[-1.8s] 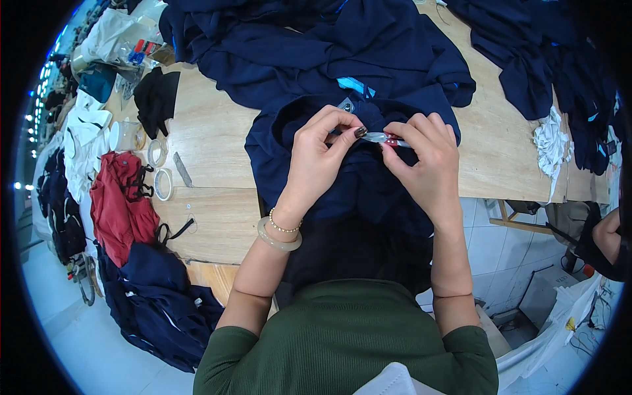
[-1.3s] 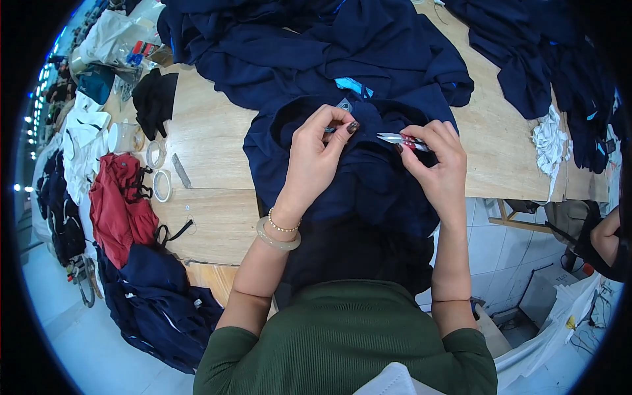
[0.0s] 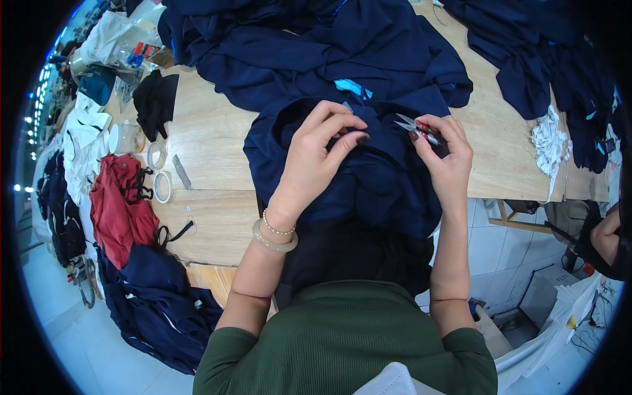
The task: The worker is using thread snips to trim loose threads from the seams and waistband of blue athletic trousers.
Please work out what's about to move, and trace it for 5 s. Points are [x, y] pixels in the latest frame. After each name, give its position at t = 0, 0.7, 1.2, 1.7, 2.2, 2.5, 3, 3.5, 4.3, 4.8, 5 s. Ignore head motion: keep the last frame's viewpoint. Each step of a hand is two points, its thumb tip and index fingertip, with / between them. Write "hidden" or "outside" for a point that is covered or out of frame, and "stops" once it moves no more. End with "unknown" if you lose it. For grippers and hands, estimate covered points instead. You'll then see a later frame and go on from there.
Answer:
red-handled thread snips: [420, 129] [409, 139] [388, 137] [408, 132] [406, 138] [408, 136] [416, 139] [400, 143] [397, 140] [431, 128] [419, 128]
left hand: [356, 136]/[358, 127] [354, 127]/[353, 126] [354, 126]/[353, 125] [345, 129]/[344, 125] [358, 123]/[357, 122] [352, 115]/[355, 116] [371, 133]/[366, 128] [364, 123]/[360, 125] [362, 120]/[359, 123] [360, 155]/[364, 135] [359, 137]/[360, 129]
right hand: [414, 136]/[420, 124] [404, 145]/[409, 134] [387, 143]/[390, 133] [403, 142]/[407, 126] [401, 144]/[405, 133] [405, 145]/[410, 133] [411, 147]/[416, 134] [397, 149]/[402, 138] [396, 145]/[398, 134] [425, 132]/[428, 120] [414, 134]/[417, 123]

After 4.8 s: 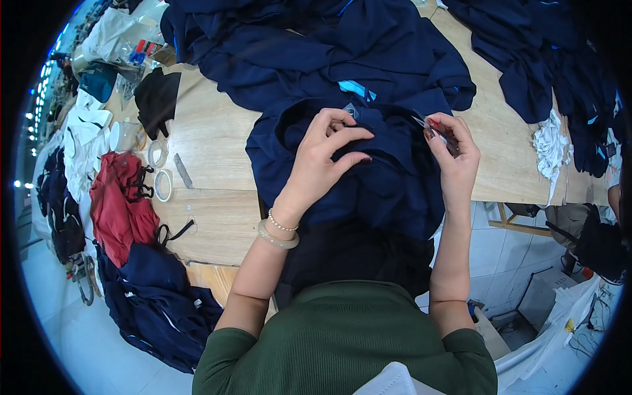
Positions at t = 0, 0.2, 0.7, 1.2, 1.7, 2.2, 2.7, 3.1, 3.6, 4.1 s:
red-handled thread snips: [433, 130] [421, 131] [414, 136] [399, 138] [388, 136] [424, 145] [482, 137] [406, 146] [381, 150] [425, 132]
left hand: [362, 157]/[366, 137] [361, 139]/[362, 131] [365, 144]/[364, 134] [349, 127]/[352, 126] [342, 123]/[346, 125] [364, 162]/[359, 117] [355, 171]/[348, 123] [363, 171]/[360, 122] [373, 172]/[366, 122] [373, 166]/[370, 130]
right hand: [427, 135]/[430, 122] [416, 137]/[419, 126] [412, 144]/[414, 130] [397, 144]/[401, 134] [388, 141]/[390, 128] [405, 143]/[405, 135] [469, 119]/[460, 116] [386, 136]/[393, 138] [374, 151]/[386, 149] [416, 129]/[416, 137]

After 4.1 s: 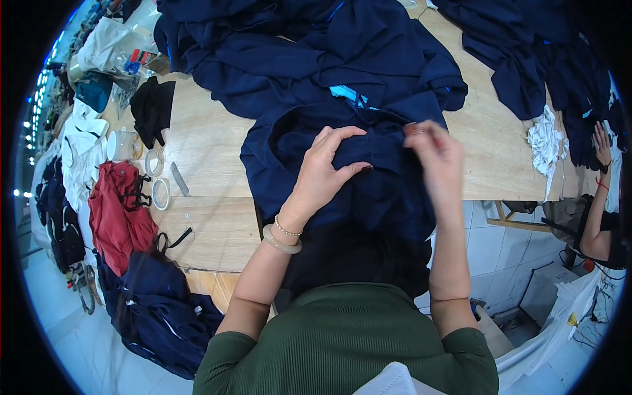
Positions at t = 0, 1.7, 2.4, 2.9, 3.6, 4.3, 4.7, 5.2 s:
red-handled thread snips: [417, 133] [397, 143] [390, 139] [466, 110] [408, 109] [419, 109] [402, 128] [391, 107]
left hand: [366, 169]/[362, 133] [367, 165]/[368, 135] [367, 163]/[369, 134] [364, 170]/[365, 130] [313, 109]/[318, 111] [313, 113]/[319, 115] [333, 114]/[337, 116] [366, 140]/[357, 117]
right hand: [408, 131]/[408, 139] [397, 149]/[406, 144] [390, 149]/[394, 143] [473, 116]/[464, 108] [402, 117]/[399, 110] [413, 116]/[408, 109] [386, 137]/[386, 125] [370, 113]/[378, 118]

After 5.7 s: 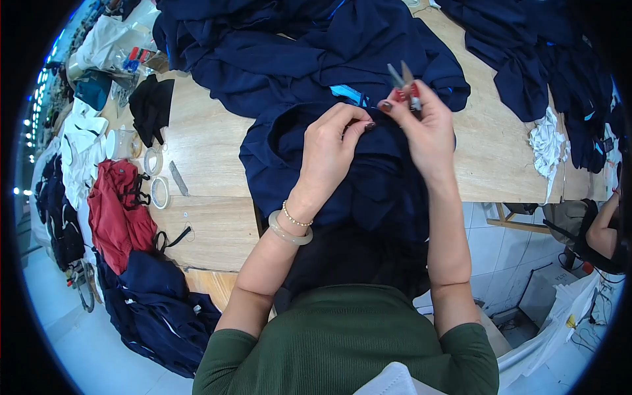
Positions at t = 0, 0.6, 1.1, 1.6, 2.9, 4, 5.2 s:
red-handled thread snips: [407, 91] [411, 127] [399, 125] [407, 125] [418, 122] [389, 129] [434, 115]
left hand: [364, 124]/[364, 119] [359, 117]/[358, 115] [362, 117]/[360, 115] [359, 116]/[358, 114] [346, 137]/[356, 121] [348, 126]/[348, 122] [319, 100]/[326, 106]
right hand: [389, 99]/[387, 92] [404, 134]/[413, 122] [391, 132]/[400, 120] [400, 133]/[410, 121] [410, 132]/[421, 119] [385, 136]/[393, 124] [425, 118]/[430, 110]

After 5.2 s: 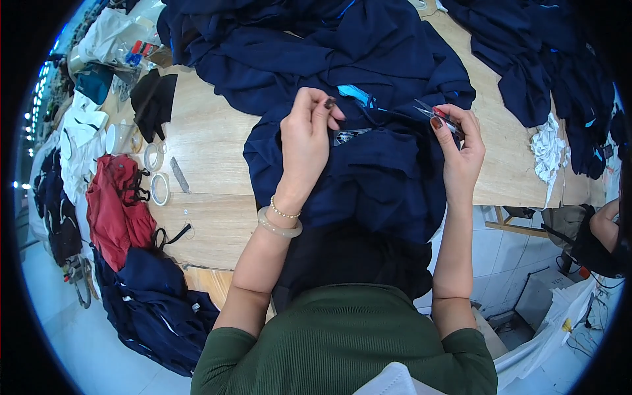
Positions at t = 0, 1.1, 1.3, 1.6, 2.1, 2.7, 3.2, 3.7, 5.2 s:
red-handled thread snips: [440, 118] [405, 138] [401, 137] [402, 138] [397, 137] [458, 122] [438, 171] [431, 164] [403, 172]
left hand: [326, 99]/[333, 105] [359, 128]/[363, 124] [356, 126]/[362, 123] [358, 127]/[362, 125] [360, 129]/[361, 126] [359, 180]/[371, 187] [367, 152]/[376, 158] [374, 164]/[385, 171] [336, 131]/[359, 144]
right hand: [431, 121]/[437, 113] [400, 145]/[408, 132] [396, 146]/[404, 131] [398, 145]/[406, 130] [393, 144]/[400, 132] [455, 122]/[452, 113] [423, 158]/[420, 150] [418, 155]/[407, 135] [394, 176]/[398, 177]

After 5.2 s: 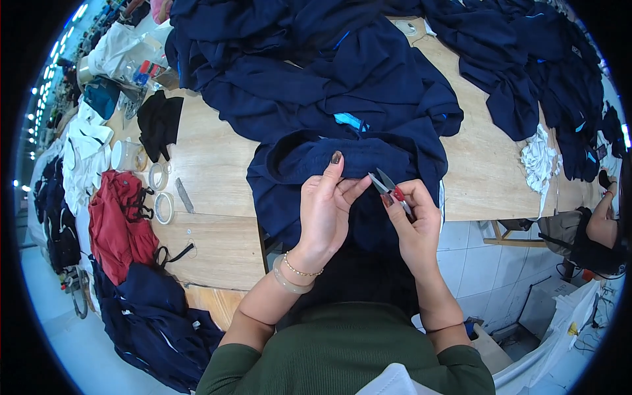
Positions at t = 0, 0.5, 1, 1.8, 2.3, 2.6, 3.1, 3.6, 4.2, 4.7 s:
red-handled thread snips: [396, 193] [389, 191] [387, 191] [410, 179] [397, 180] [421, 161] [471, 133] [449, 168] [439, 172] [445, 170]
left hand: [333, 156]/[354, 169] [333, 156]/[356, 169] [343, 160]/[364, 169] [348, 160]/[367, 172] [351, 160]/[370, 171] [359, 167]/[371, 165] [361, 176]/[369, 174] [340, 163]/[363, 163] [359, 160]/[368, 170] [362, 167]/[374, 169]
right hand: [387, 197]/[391, 198] [381, 194]/[385, 195] [378, 181]/[375, 164] [399, 185]/[414, 178] [384, 189]/[403, 175] [412, 168]/[419, 156] [448, 115]/[437, 123] [420, 147]/[415, 150] [413, 158]/[413, 158] [423, 153]/[410, 165]

